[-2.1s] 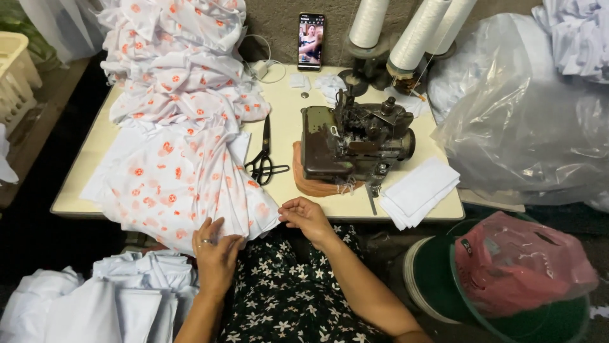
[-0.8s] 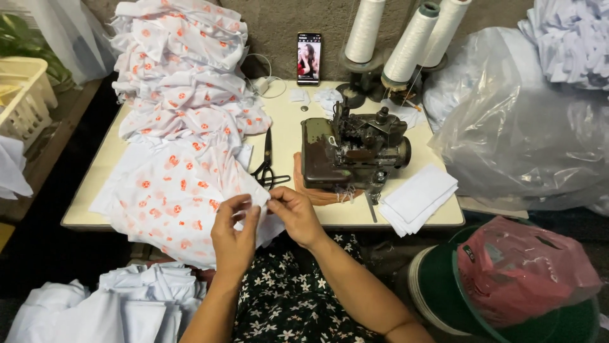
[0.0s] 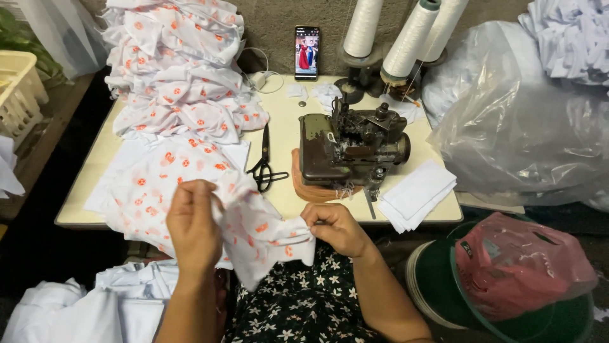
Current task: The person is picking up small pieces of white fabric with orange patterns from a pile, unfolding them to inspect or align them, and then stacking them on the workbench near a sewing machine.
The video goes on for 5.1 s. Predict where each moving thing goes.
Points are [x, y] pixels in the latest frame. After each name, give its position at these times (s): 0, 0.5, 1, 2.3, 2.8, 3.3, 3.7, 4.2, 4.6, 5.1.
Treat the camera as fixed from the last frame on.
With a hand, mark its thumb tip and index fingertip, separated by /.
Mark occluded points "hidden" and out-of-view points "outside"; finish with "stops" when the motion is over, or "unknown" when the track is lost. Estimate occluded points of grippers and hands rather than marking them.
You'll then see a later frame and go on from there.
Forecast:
white garment with orange print: [214, 210] [201, 209] [201, 209] [216, 209] [219, 207] [228, 208] [242, 195] [219, 196] stops
left hand: [196, 184]/[208, 188] [291, 254]/[281, 225] [300, 259]/[286, 227] [275, 240]/[278, 234] [289, 262]/[276, 244] [211, 191]/[211, 185] [320, 133]/[318, 131] [330, 184]/[335, 169] [348, 185]/[345, 161] [308, 224]/[311, 211]
right hand: [308, 234]/[311, 236] [301, 232]/[296, 231] [286, 250]/[283, 249] [359, 241]/[358, 240] [383, 234]/[377, 234] [366, 226]/[375, 210] [335, 215]/[315, 196] [325, 214]/[317, 208] [333, 218]/[329, 213] [344, 195]/[357, 190]

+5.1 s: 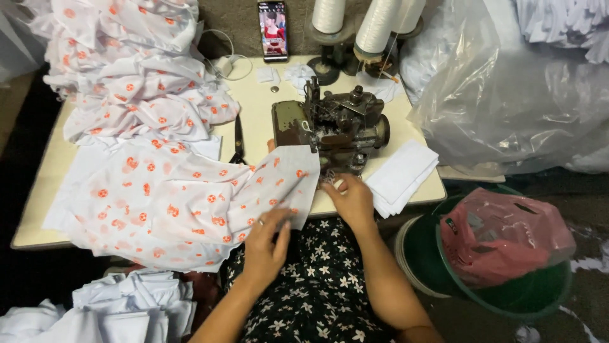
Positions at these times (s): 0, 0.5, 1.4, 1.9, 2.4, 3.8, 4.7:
white fabric strip: [402, 172] [402, 172] [402, 172] [405, 167] [404, 168] [336, 202] [303, 223]
left hand: [288, 223]/[290, 209] [290, 232]/[289, 217] [335, 219]/[339, 213] [362, 199]/[364, 194] [377, 186]/[367, 178] [347, 182]/[343, 186] [309, 178]/[299, 188]
right hand: [326, 185]/[338, 178] [323, 181]/[322, 184] [429, 196]/[430, 199] [378, 190]/[382, 191] [380, 188]/[381, 185] [338, 231]/[360, 147] [352, 248]/[309, 210]

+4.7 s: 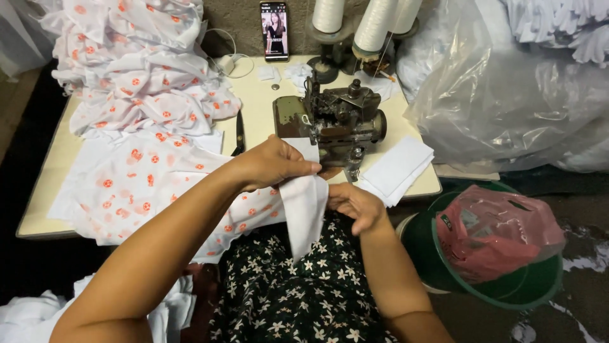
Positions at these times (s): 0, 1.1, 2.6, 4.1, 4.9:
white garment with orange print: [176, 191] [176, 191] [176, 191] [197, 185] [198, 185]
white fabric strip: [304, 210] [308, 178] [313, 198] [309, 169] [308, 144]
left hand: [310, 167]/[300, 178] [291, 134]/[288, 127] [310, 150]/[305, 139] [316, 173]/[319, 155] [309, 168]/[320, 156]
right hand: [350, 234]/[309, 198] [321, 227]/[322, 230] [317, 250]/[320, 256] [326, 170]/[318, 165] [327, 166]/[320, 166]

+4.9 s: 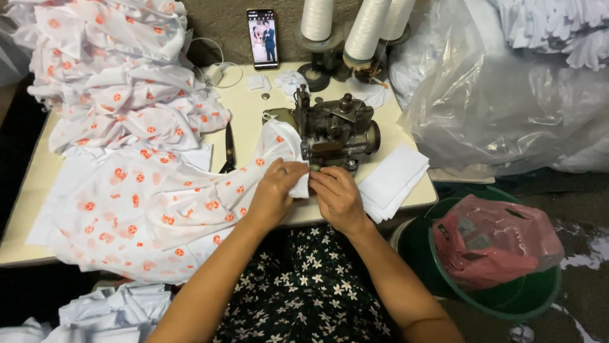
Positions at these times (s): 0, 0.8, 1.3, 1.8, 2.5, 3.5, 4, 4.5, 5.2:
white garment with orange print: [181, 208] [180, 207] [178, 211] [159, 214] [153, 219] [160, 216] [142, 229] [174, 226] [179, 209]
white fabric strip: [297, 160] [291, 140] [282, 135] [258, 170] [272, 236] [252, 253] hidden hidden hidden
left hand: [299, 184]/[310, 172] [308, 177]/[309, 173] [297, 160]/[297, 153] [295, 179]/[295, 175] [236, 217]/[235, 209] [186, 183]/[184, 188] [285, 256]/[283, 244] [179, 213]/[184, 207] [291, 168]/[287, 163]
right hand: [318, 183]/[310, 183] [326, 183]/[321, 178] [326, 206]/[330, 192] [312, 207]/[309, 208] [268, 246]/[272, 242] [298, 332]/[256, 290] [279, 262]/[275, 217] [325, 239]/[330, 234] [292, 223]/[287, 217]

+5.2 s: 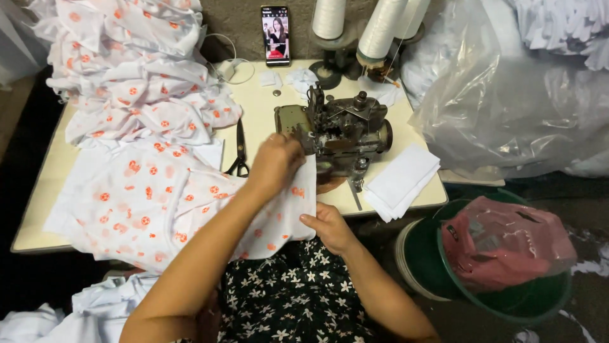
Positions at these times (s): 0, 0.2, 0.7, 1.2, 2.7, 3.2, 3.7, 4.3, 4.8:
white garment with orange print: [190, 200] [190, 201] [193, 202] [181, 211] stops
white fabric strip: [402, 177] [402, 177] [402, 177] [404, 175] [358, 233] [352, 200] [314, 215] [291, 210] [300, 218]
left hand: [301, 162]/[298, 157] [313, 181]/[312, 163] [332, 185]/[322, 156] [355, 202]/[357, 194] [377, 236]/[375, 219] [302, 225]/[304, 216] [279, 192]/[280, 194] [288, 190]/[280, 210] [280, 170]/[283, 187]
right hand: [300, 217]/[295, 210] [306, 222]/[300, 216] [330, 212]/[327, 206] [376, 194]/[379, 192] [405, 195]/[404, 192] [395, 186]/[405, 171] [359, 232]/[358, 199] [309, 240]/[315, 198] [304, 246]/[298, 237]

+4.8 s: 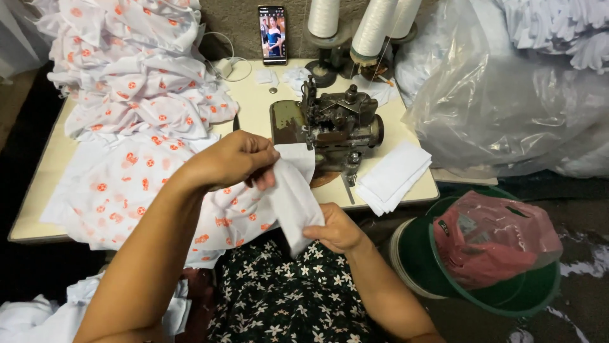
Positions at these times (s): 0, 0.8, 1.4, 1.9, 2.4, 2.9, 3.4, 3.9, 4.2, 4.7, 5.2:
white garment with orange print: [167, 195] [167, 195] [167, 195] [167, 195] [187, 193] [188, 190] [185, 187] [188, 184] [190, 183] stops
white fabric strip: [295, 205] [297, 185] [306, 194] [306, 201] [305, 206] [309, 196] [304, 177] [305, 163] [306, 153] [304, 143] [302, 136]
left hand: [276, 158]/[278, 174] [283, 142]/[279, 135] [304, 144]/[300, 135] [302, 149]/[299, 141] [325, 179]/[314, 153] [304, 185]/[318, 168] [310, 177]/[315, 164] [313, 172]/[318, 160] [312, 176]/[315, 162] [300, 170]/[313, 160] [307, 169]/[313, 159]
right hand: [299, 234]/[293, 225] [310, 237]/[314, 236] [313, 238]/[315, 245] [308, 249]/[309, 249] [303, 252]/[302, 237] [307, 243]/[312, 219] [322, 175]/[312, 170] [322, 174]/[314, 172] stops

